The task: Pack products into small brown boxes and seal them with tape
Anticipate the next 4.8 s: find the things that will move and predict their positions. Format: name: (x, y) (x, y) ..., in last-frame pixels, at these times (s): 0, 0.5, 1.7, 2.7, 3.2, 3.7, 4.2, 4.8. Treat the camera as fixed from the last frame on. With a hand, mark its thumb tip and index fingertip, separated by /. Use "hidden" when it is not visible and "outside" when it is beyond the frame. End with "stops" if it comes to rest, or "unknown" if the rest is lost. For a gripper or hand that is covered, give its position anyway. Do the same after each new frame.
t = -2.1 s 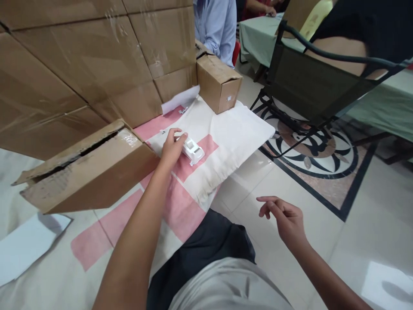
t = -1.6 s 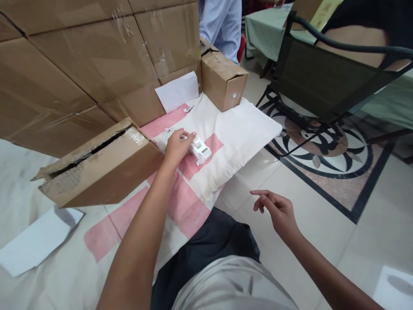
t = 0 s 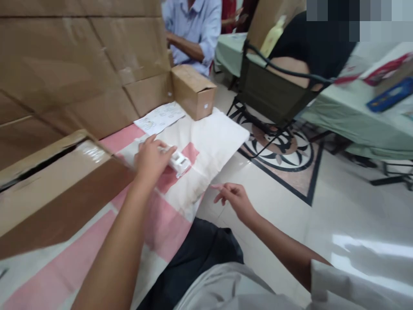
small brown cardboard box with taped flaps: (55, 189) (55, 189) (55, 189) (55, 189) (55, 189) (55, 189) (55, 189) outside
strip of clear tape: hidden (208, 176) (191, 165) (185, 162) (185, 163) (186, 167) (134, 174) outside
left hand: (175, 147)/(168, 150) (174, 144)/(168, 149) (172, 145)/(167, 149) (172, 143)/(168, 149) (173, 147)/(168, 148) (174, 148)/(168, 148) (109, 202)/(108, 191) outside
right hand: (219, 186)/(231, 200) (216, 181)/(228, 193) (198, 168)/(211, 181) (187, 162)/(192, 170) (187, 165)/(190, 170) (186, 169)/(187, 175) (95, 209)/(103, 218) outside/(18, 176)

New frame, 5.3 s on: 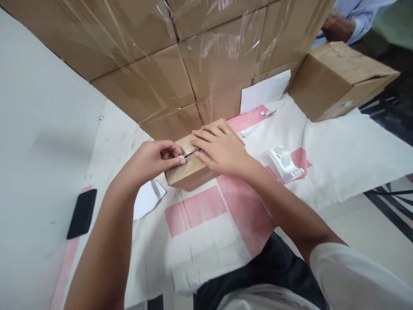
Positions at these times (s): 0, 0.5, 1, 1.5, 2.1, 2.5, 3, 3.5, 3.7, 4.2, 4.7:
small brown cardboard box with taped flaps: (197, 158) (197, 158) (206, 162) (204, 160) (199, 182) (207, 181) (200, 182) (195, 182) (197, 181) (202, 182) (206, 181)
left hand: (187, 160)/(181, 158) (185, 153)/(179, 146) (225, 136)/(215, 114) (200, 153)/(193, 141) (205, 165)/(204, 162) (203, 161)/(209, 156) (199, 154)/(201, 137) (197, 148)/(196, 131) (194, 144)/(197, 131) (200, 158)/(200, 131) (199, 158)/(200, 132)
right hand: (195, 152)/(192, 146) (198, 152)/(192, 147) (222, 138)/(213, 137) (226, 145)/(223, 154) (211, 152)/(216, 162) (212, 156)/(221, 164) (208, 149)/(214, 161) (199, 148)/(206, 161) (197, 159)/(204, 168) (206, 159)/(216, 170) (237, 148)/(244, 147)

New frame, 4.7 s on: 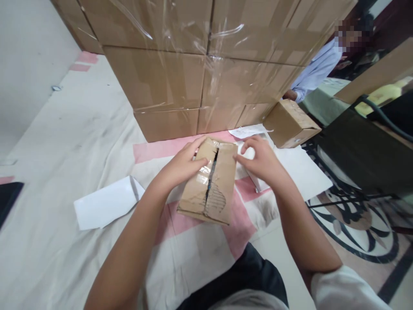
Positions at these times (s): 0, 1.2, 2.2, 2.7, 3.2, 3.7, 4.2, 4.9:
small brown cardboard box with taped flaps: (210, 181) (217, 178) (217, 178) (217, 178) (217, 178) (195, 174) (186, 178) (186, 178)
white label sheet with drawn rectangles: (249, 131) (251, 180) (234, 206) (258, 142) stops
small white sticker: hidden hidden (251, 189) (217, 186) (261, 197) hidden hidden hidden
left hand: (206, 158)/(208, 134) (281, 208)/(279, 185) (240, 185)/(243, 195) (214, 183)/(214, 192) (252, 193)/(249, 190) (206, 178)/(192, 160) (241, 204)/(253, 198) (277, 187)/(269, 160)
right hand: (238, 155)/(243, 155) (293, 163)/(294, 160) (277, 191)/(282, 198) (276, 141)/(271, 137) (268, 197)/(267, 198) (230, 171)/(223, 171) (282, 182)/(278, 182) (280, 186)/(284, 195)

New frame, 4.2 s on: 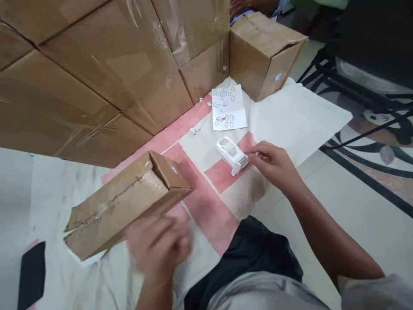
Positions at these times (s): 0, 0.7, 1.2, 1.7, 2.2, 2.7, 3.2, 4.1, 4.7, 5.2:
small brown cardboard box with taped flaps: (126, 205) (126, 205) (126, 205) (126, 205) (133, 218) (144, 211) (154, 203) (146, 207) (144, 189) (135, 195)
short piece of clear tape: hidden (248, 166) (245, 165) (200, 188) (115, 172) (118, 179) (129, 174) hidden hidden hidden
left hand: (185, 215)/(187, 210) (250, 163)/(228, 134) (249, 163)/(230, 136) (196, 224)/(204, 205) (81, 223)/(90, 203) (105, 194)/(121, 182) (123, 184)/(129, 172) (83, 207)/(96, 181) (121, 223)/(128, 187) (117, 222)/(122, 186)
right hand: (248, 158)/(243, 160) (247, 165)/(255, 174) (245, 166)/(247, 173) (204, 182)/(209, 189) (116, 171)/(127, 179) (125, 187)/(135, 193) (134, 181)/(143, 180) (152, 174)/(156, 159) (155, 196)/(151, 161) (201, 119)/(199, 115)

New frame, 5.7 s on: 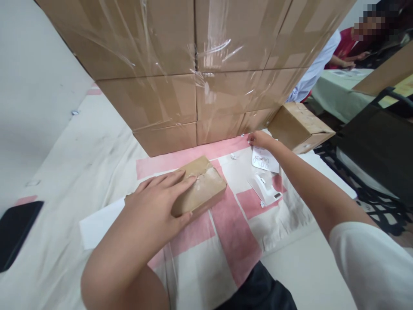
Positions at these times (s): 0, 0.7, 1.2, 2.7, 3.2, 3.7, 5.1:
small brown cardboard box with taped flaps: (190, 189) (184, 198) (189, 203) (198, 202) (342, 179) (304, 137) (308, 141)
small brown cardboard box with ragged flaps: hidden hidden hidden hidden hidden (98, 102) (112, 171)
left hand: (187, 208)/(194, 178) (175, 215)/(179, 192) (194, 188)/(176, 175) (190, 191)/(184, 166) (182, 160)/(167, 128) (145, 160)/(149, 157) (18, 183)/(35, 169)
right hand: (248, 141)/(249, 141) (216, 184)/(216, 184) (211, 187)/(211, 188) (219, 234)/(221, 173) (341, 204)/(400, 201) (290, 162)/(304, 165) (125, 208)/(108, 224)

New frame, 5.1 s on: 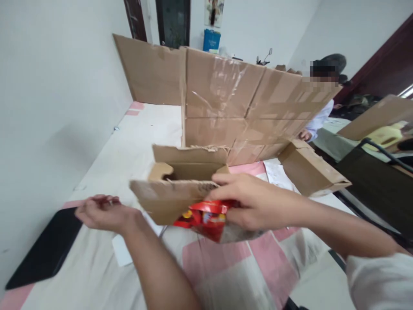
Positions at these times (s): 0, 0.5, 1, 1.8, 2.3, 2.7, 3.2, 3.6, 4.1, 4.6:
small brown cardboard box with ragged flaps: (184, 183) (236, 200) (230, 209) (229, 210) (245, 204) (235, 205) (229, 203) (225, 203) (220, 208) (220, 208)
red snack packet: (216, 220) outside (222, 194) (231, 214) (254, 207) hidden hidden hidden hidden hidden
white label sheet with drawn rectangles: (277, 174) (277, 174) (277, 174) (277, 174) (277, 174) (277, 174) (277, 174) (280, 179) (291, 181) (291, 181)
left hand: (110, 186)/(118, 175) (251, 225)/(238, 195) (231, 213)/(215, 223) (217, 198)/(203, 206) (222, 177)/(217, 175) (246, 203)/(231, 191) (251, 205)/(245, 186) (250, 206)/(243, 189) (308, 230)/(300, 201) (300, 226)/(290, 199)
right hand: (229, 209)/(220, 219) (411, 156)/(369, 181) (215, 177)/(209, 182) (240, 203)/(247, 201) (304, 220)/(270, 194) (250, 195)/(250, 175) (288, 202)/(280, 202) (291, 184)/(287, 182) (298, 210)/(302, 215) (307, 227)/(316, 234)

